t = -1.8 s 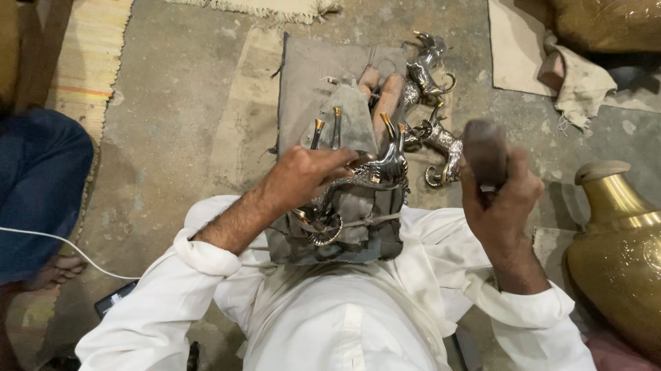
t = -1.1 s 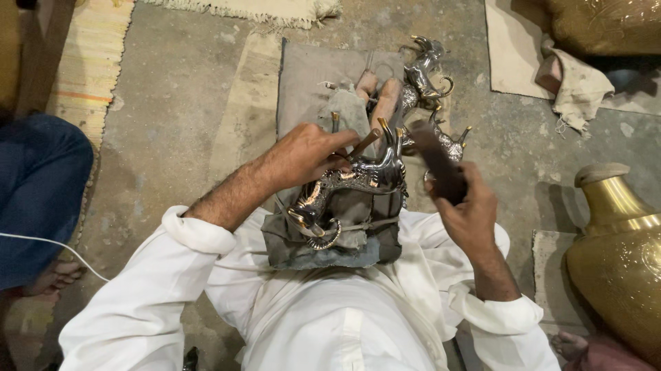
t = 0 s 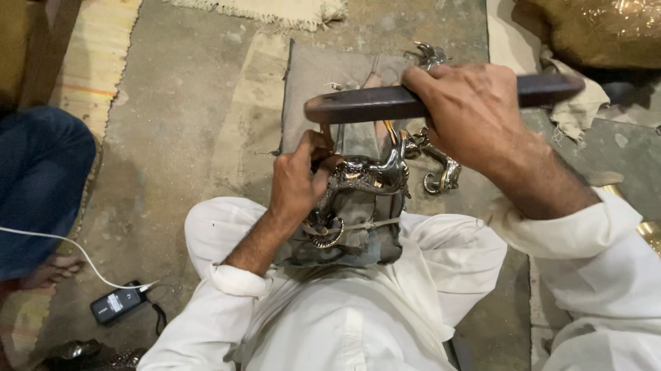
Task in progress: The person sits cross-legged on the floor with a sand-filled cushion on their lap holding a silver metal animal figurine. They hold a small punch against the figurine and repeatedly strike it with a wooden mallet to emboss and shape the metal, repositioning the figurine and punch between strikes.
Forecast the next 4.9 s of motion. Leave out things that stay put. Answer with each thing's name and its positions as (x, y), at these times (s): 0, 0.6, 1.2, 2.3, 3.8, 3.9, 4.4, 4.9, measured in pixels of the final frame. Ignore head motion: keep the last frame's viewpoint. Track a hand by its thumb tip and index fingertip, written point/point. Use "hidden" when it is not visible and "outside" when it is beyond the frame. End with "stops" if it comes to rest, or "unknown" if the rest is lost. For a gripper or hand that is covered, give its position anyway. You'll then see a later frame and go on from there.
dark wooden mallet stick: (434, 99) (402, 78) (430, 107) (454, 195) (479, 184) (458, 202) (451, 190) (434, 110)
small metal punch: (326, 138) (314, 151) (304, 158) (370, 173) (300, 111) (300, 119) (344, 138) (333, 134)
left hand: (332, 158)/(323, 141) (335, 162)/(318, 155) (326, 157)/(315, 146) (351, 182)/(367, 170) (314, 143)/(308, 126) (312, 148)/(308, 131) (342, 162)/(338, 141) (331, 154)/(327, 138)
right hand: (441, 102)/(420, 83) (414, 82)/(400, 61) (413, 115)/(393, 89) (458, 201)/(464, 183) (468, 183)/(458, 179) (457, 197)/(440, 199) (432, 208)/(441, 191) (434, 118)/(416, 90)

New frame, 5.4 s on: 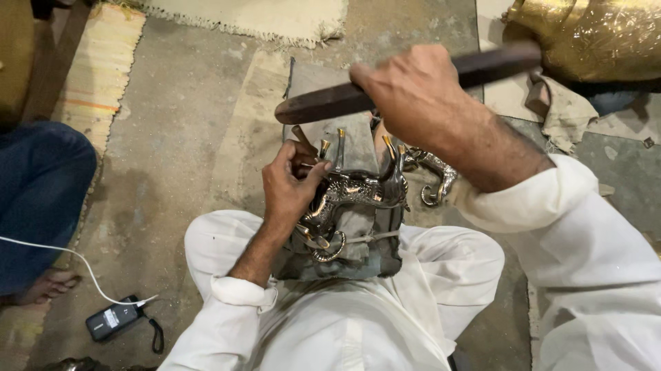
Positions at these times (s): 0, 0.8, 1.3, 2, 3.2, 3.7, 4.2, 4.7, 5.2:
dark wooden mallet stick: (408, 85) (397, 131) (420, 179) (446, 189) (424, 113) (431, 121) (453, 138) (450, 164) (447, 133)
small metal punch: (306, 143) (276, 166) (296, 181) (335, 145) (329, 140) (331, 146) (347, 157) (351, 164) (344, 157)
left hand: (327, 162)/(312, 158) (299, 173)/(291, 164) (316, 193)/(309, 183) (338, 170)/(333, 148) (333, 167)/(326, 148) (336, 173)/(327, 150) (341, 178)/(340, 158) (337, 180)/(347, 162) (337, 178)/(339, 156)
right hand: (387, 89)/(370, 74) (405, 154)/(406, 134) (395, 199)/(406, 190) (432, 202)/(429, 187) (431, 119)/(418, 87) (438, 135)/(425, 105) (456, 143)/(448, 121) (465, 162)/(456, 148) (449, 152)/(459, 127)

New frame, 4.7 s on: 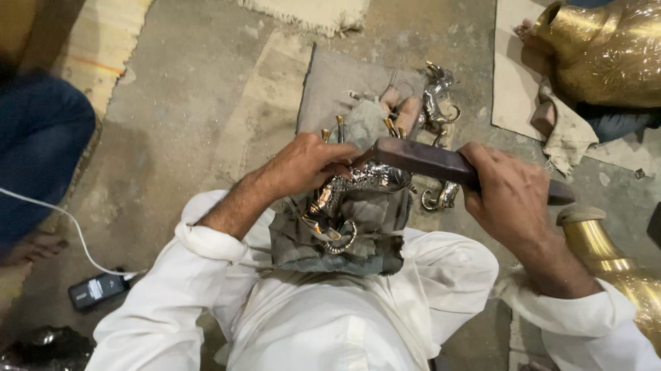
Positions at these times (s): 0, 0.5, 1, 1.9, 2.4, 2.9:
dark wooden mallet stick: (460, 170) (462, 139) (440, 114) (415, 87) (447, 100) (468, 164)
small metal punch: (362, 159) (355, 151) (342, 138) (322, 144) (332, 146) (352, 162)
left hand: (345, 173)/(357, 156) (345, 171)/(350, 149) (336, 164)/(337, 143) (330, 164)/(321, 151) (335, 167)/(331, 149) (345, 177)/(351, 159)
right hand: (475, 170)/(468, 155) (462, 158)/(476, 135) (452, 125)/(446, 100) (429, 95)/(416, 86) (450, 115)/(447, 87) (475, 163)/(468, 150)

